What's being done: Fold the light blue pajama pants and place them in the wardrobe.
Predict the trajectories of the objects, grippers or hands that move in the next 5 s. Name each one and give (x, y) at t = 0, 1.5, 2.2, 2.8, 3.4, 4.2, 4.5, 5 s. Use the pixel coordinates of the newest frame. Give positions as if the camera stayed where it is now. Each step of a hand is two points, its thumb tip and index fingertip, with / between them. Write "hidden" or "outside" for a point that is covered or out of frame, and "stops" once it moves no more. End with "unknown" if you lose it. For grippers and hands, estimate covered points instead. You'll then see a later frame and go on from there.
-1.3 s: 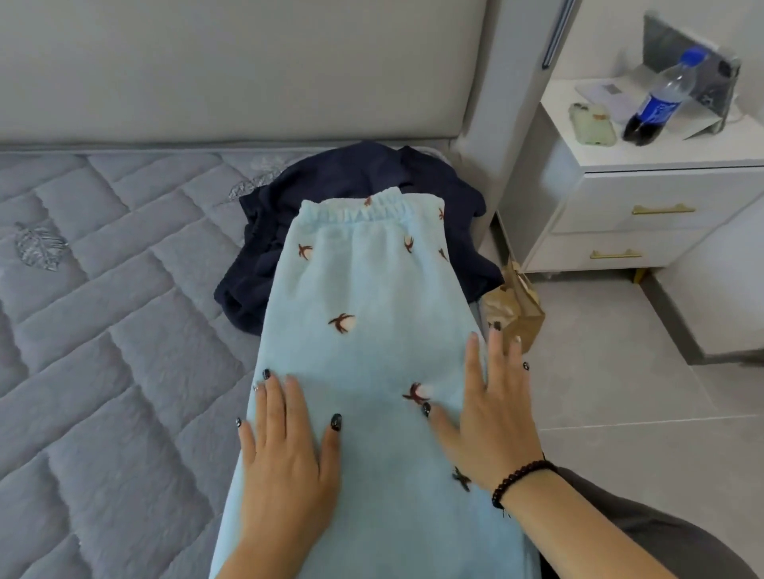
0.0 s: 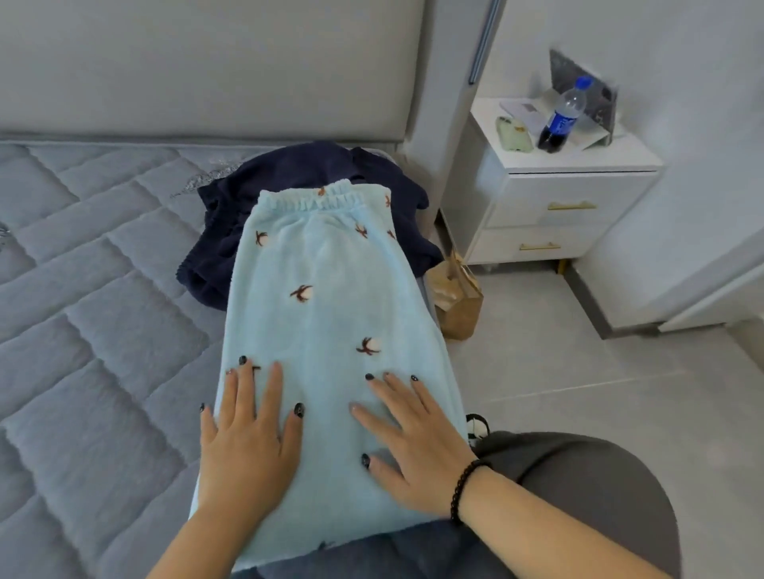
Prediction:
light blue pajama pants: (325, 358) (338, 342) (328, 296) (335, 305) (346, 317) (344, 322) (359, 331) (454, 359)
left hand: (295, 410)/(274, 367) (241, 366)/(231, 357) (222, 286)/(202, 285) (241, 345)/(242, 359) (337, 259)/(314, 225) (283, 309)/(288, 315) (304, 319)/(302, 325) (375, 331)/(373, 330)
right hand: (370, 458)/(360, 409) (424, 340)/(444, 314) (425, 298)/(432, 296) (436, 329)/(436, 336) (407, 243)/(409, 237) (408, 291)/(405, 297) (420, 304)/(411, 309) (591, 335)/(558, 317)

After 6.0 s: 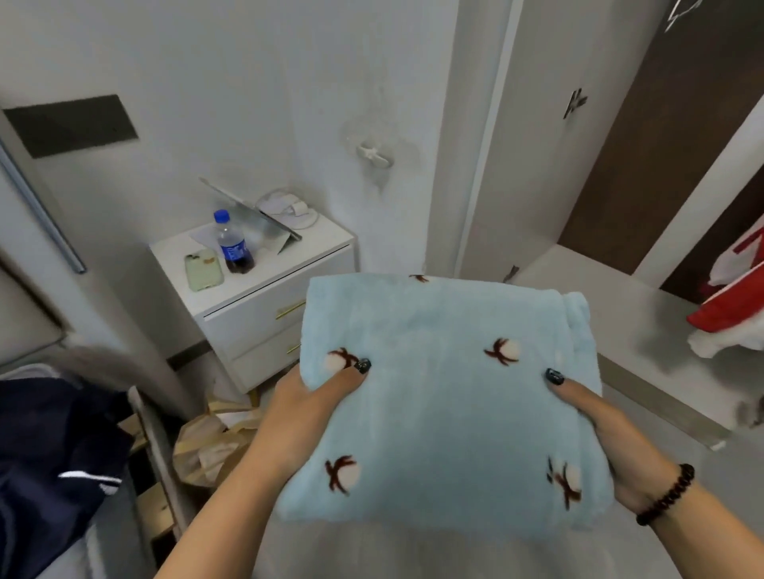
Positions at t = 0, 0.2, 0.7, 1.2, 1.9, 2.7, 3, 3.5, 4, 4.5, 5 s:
light blue pajama pants: (448, 404) (520, 295) hidden hidden hidden outside hidden outside outside outside outside
left hand: (363, 366)/(361, 359) (414, 270)/(411, 266) unknown
right hand: (560, 400)/(508, 374) (699, 255)/(585, 290) unknown

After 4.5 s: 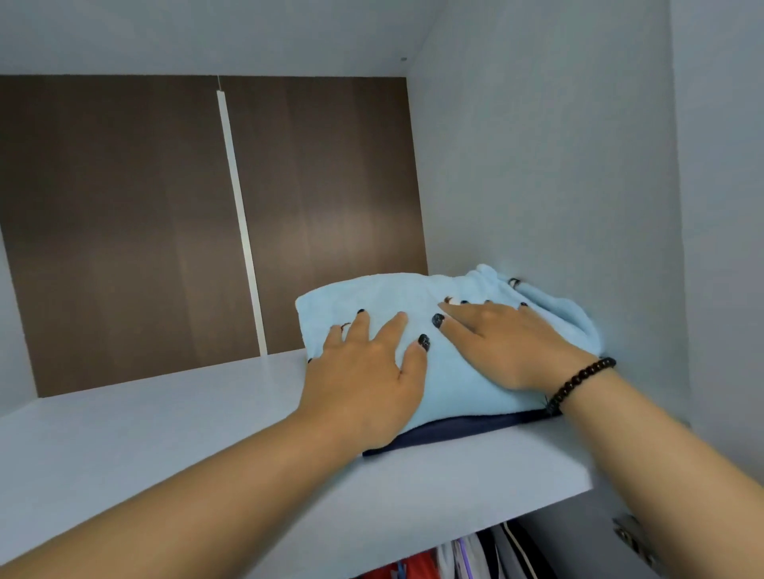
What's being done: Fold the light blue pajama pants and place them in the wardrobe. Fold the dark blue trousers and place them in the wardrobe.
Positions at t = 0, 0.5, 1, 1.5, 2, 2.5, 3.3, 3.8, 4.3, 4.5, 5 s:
light blue pajama pants: (442, 346) (433, 331) stops
left hand: (417, 338)/(402, 305) (385, 332)/(371, 306) unknown
right hand: (435, 313)/(432, 330) (452, 325)/(446, 299) outside unknown

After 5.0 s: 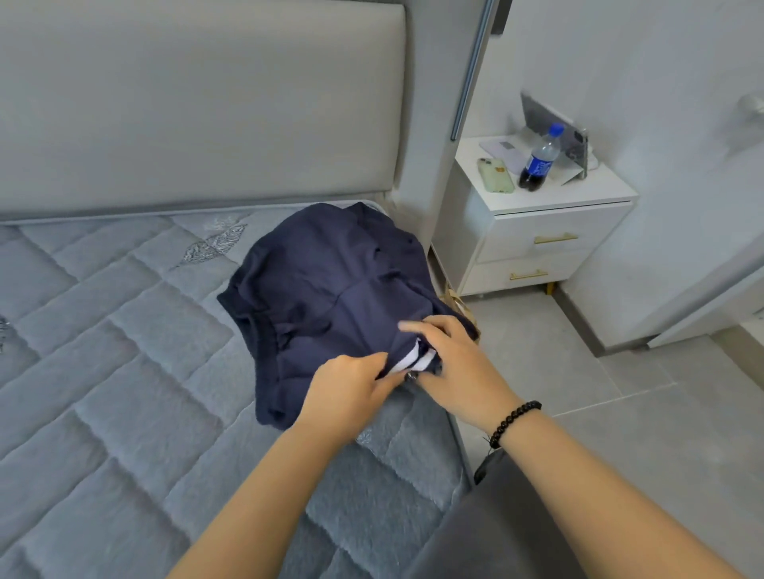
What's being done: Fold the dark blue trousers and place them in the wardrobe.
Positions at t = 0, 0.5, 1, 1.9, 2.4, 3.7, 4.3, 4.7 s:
dark blue trousers with white stripes: (340, 298) (370, 300) (482, 356) (725, 422) outside outside outside outside
left hand: (399, 369)/(369, 382) (328, 378)/(338, 369) (614, 281)/(652, 260) outside outside unknown
right hand: (412, 369)/(401, 320) (507, 338)/(504, 339) (588, 313)/(609, 249) outside unknown

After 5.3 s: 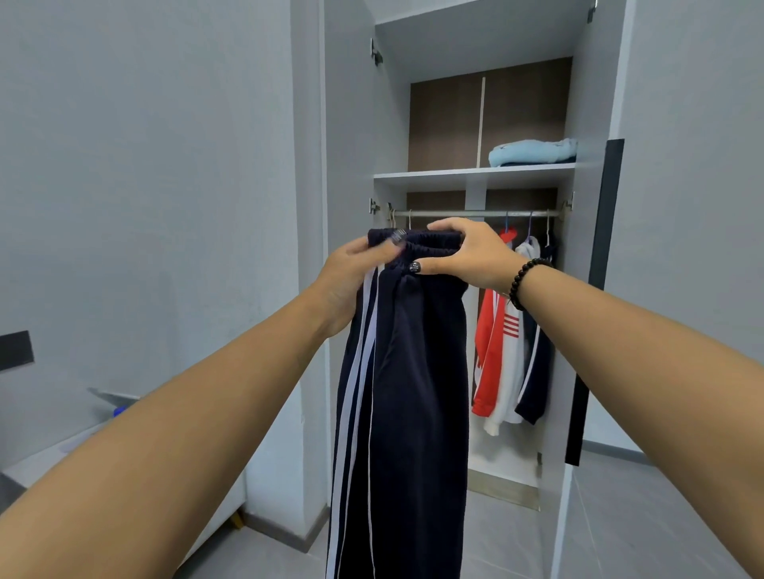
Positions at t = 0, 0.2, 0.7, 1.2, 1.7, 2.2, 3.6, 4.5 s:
dark blue trousers with white stripes: (406, 406) (413, 407) (384, 403) (356, 405) (343, 414) (343, 418) outside outside
left hand: (404, 244)/(409, 247) (409, 281)/(393, 240) (352, 274)/(360, 246) (325, 288)/(338, 259) (314, 291)/(330, 262) (325, 289)/(316, 244) outside unknown
right hand: (412, 267)/(421, 232) (409, 264)/(422, 234) (406, 280)/(405, 234) (387, 280)/(395, 267) (378, 272)/(392, 269) (356, 309)/(358, 285) outside unknown

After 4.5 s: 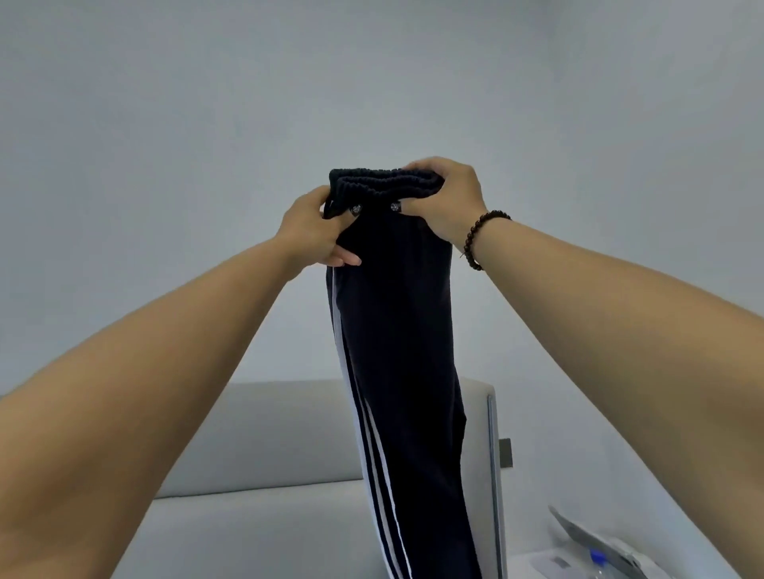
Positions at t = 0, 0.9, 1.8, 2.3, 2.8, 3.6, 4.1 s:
dark blue trousers with white stripes: (406, 388) outside (382, 372) outside hidden outside outside
left hand: (361, 204)/(352, 195) (388, 331)/(365, 359) (355, 157)/(341, 158) outside unknown
right hand: (397, 210)/(401, 180) (459, 339)/(463, 302) (429, 181)/(445, 129) outside unknown

